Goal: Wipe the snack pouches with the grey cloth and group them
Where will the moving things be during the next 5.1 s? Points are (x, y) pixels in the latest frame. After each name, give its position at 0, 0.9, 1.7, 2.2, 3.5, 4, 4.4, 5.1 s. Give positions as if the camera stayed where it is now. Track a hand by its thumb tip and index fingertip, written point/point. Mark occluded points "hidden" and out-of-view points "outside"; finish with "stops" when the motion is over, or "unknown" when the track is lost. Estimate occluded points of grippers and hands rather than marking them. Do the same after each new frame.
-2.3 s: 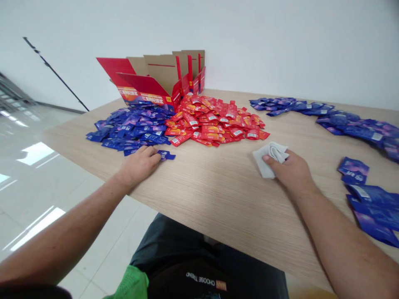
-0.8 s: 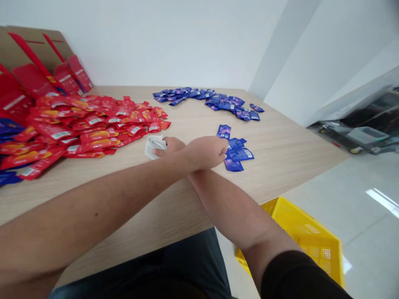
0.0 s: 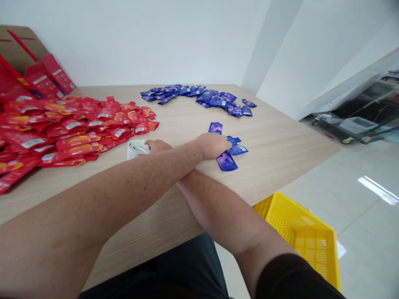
grey folded cloth: (137, 149) (138, 157) (125, 170) (131, 165) (134, 160) (137, 162) (138, 164) (134, 168)
blue snack pouch: (237, 149) (115, 179) (116, 177) (109, 186) (119, 194) (122, 196) (122, 199) (114, 173)
left hand: (224, 147)/(224, 150) (100, 161)/(100, 167) (103, 161)/(105, 167) (105, 173)/(98, 176) (114, 180)/(108, 184) (115, 182)/(110, 184) (116, 182)/(110, 184) (108, 169)/(101, 172)
right hand: (135, 159)/(142, 150) (126, 154)/(133, 155) (112, 170)/(122, 166) (122, 163)/(134, 158) (122, 163)/(132, 159) (125, 163)/(137, 161) (128, 162)/(139, 160) (125, 170)/(137, 163)

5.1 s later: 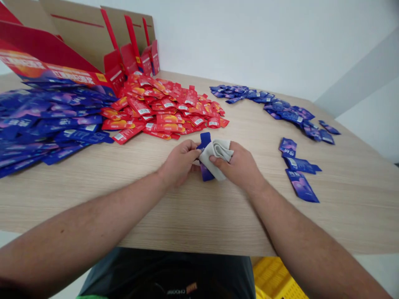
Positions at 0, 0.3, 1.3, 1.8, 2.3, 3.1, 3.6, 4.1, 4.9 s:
grey folded cloth: (216, 158) (211, 165) (212, 160) (226, 147) (223, 150) (221, 153) (223, 152) (223, 152) (214, 162)
blue snack pouch: (206, 158) (201, 142) (195, 163) (211, 155) (209, 158) (211, 179) (212, 178) (210, 175) (205, 161)
left hand: (204, 152)/(196, 152) (197, 145)/(191, 145) (207, 153)/(202, 151) (212, 153)/(210, 148) (208, 152)/(200, 155) (210, 165)/(202, 166) (211, 165)/(201, 166) (212, 161)/(204, 163) (203, 155)/(196, 154)
right hand: (211, 157)/(217, 154) (207, 169)/(213, 164) (206, 160)/(208, 153) (220, 143)/(223, 140) (216, 149)/(219, 144) (217, 149)/(220, 146) (217, 150)/(219, 147) (218, 150)/(220, 146) (208, 163)/(215, 158)

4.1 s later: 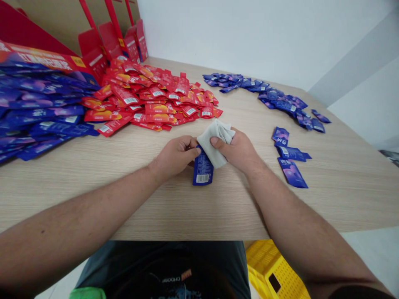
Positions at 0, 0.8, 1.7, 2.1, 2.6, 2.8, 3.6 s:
grey folded cloth: (215, 142) (206, 153) (209, 157) (210, 154) (226, 137) (223, 139) (217, 146)
blue snack pouch: (203, 166) (197, 152) (194, 141) (197, 150) (190, 141) (147, 116) (49, 82)
left hand: (204, 151)/(196, 154) (195, 146)/(188, 145) (189, 137)/(183, 138) (194, 142)/(185, 142) (183, 132)/(176, 133) (137, 106)/(127, 110) (50, 96)/(58, 91)
right hand: (210, 140)/(212, 136) (200, 154)/(208, 149) (202, 160)/(207, 153) (203, 158)/(206, 150) (220, 135)/(223, 134) (217, 138)/(221, 138) (211, 145)/(217, 146)

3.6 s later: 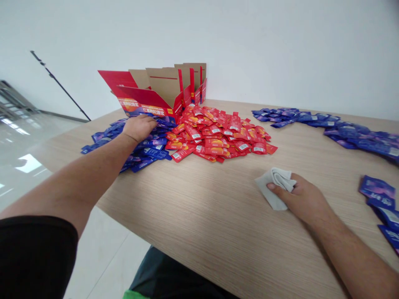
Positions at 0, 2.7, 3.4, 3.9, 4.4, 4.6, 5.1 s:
grey folded cloth: (276, 186) (298, 191) (282, 178) (277, 179) (280, 177) (276, 178) (268, 187)
blue snack pouch: (391, 238) (254, 197) (251, 195) (254, 194) (255, 196) (255, 199) (250, 193)
left hand: (154, 132)/(157, 128) (263, 197)/(252, 174) (253, 180)/(249, 184) (258, 183)/(253, 183) (259, 186)/(253, 185) (260, 187)/(254, 186) (261, 181)/(255, 180)
right hand: (269, 184)/(274, 185) (302, 191)/(279, 183) (278, 175)/(275, 172) (270, 178)/(273, 176) (276, 174)/(277, 174) (275, 174)/(276, 174) (265, 183)/(268, 180)

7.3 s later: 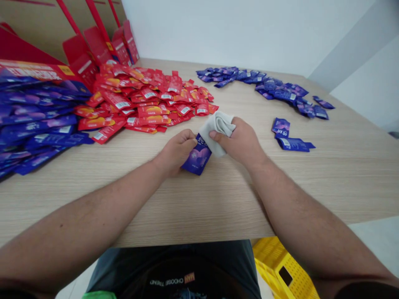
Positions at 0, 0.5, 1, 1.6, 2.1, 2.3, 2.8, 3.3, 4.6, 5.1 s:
grey folded cloth: (217, 132) (219, 131) (199, 152) (221, 130) (207, 139) (211, 135) (209, 136) (212, 136) (198, 155) (194, 167)
blue snack pouch: (197, 155) (198, 157) (192, 144) (194, 138) (189, 143) (192, 145) (195, 147) (196, 153) (193, 144) (194, 140)
left hand: (199, 143)/(194, 143) (200, 146)/(195, 147) (193, 137)/(187, 138) (189, 131)/(190, 130) (200, 134)/(196, 133) (195, 132)/(196, 133) (201, 146)/(202, 138) (198, 137)/(197, 140) (193, 136)/(190, 138) (189, 134)/(187, 136)
right hand: (211, 133)/(219, 130) (213, 130)/(217, 127) (192, 153)/(199, 147) (214, 129)/(216, 124) (202, 137)/(205, 134) (205, 134)/(211, 131) (205, 135)/(211, 134) (205, 138)/(211, 134) (193, 153)/(201, 148) (191, 165)/(196, 157)

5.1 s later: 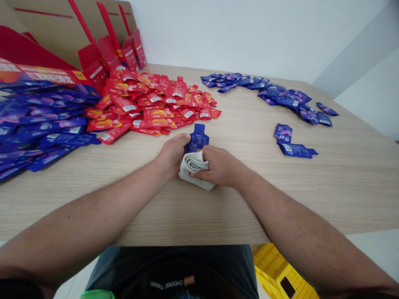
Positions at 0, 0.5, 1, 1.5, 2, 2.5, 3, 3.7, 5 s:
grey folded cloth: (196, 169) (229, 133) (220, 142) (220, 143) (217, 143) (224, 133) (280, 132) (223, 146) (202, 147)
blue snack pouch: (197, 143) (196, 147) (83, 109) (40, 116) hidden hidden hidden hidden hidden
blue snack pouch: (283, 133) (283, 133) (283, 133) (283, 133) (283, 133) (283, 133) (241, 145) (197, 158) (193, 172)
blue snack pouch: (297, 150) (297, 150) (297, 150) (297, 150) (297, 150) (297, 150) (295, 151) (239, 164) (264, 150)
left hand: (192, 137)/(190, 139) (190, 132)/(188, 134) (65, 86)/(67, 94) (40, 114)/(45, 113) (37, 122)/(51, 113) (158, 148)/(168, 145) (177, 154)/(183, 155) (187, 155)/(194, 140) (191, 158)/(186, 160)
right hand: (193, 168)/(198, 160) (220, 132)/(226, 130) (214, 140)/(221, 141) (214, 141)/(221, 144) (212, 142)/(219, 144) (221, 131)/(223, 128) (280, 128)/(287, 130) (216, 145)/(214, 145) (197, 148)/(200, 145)

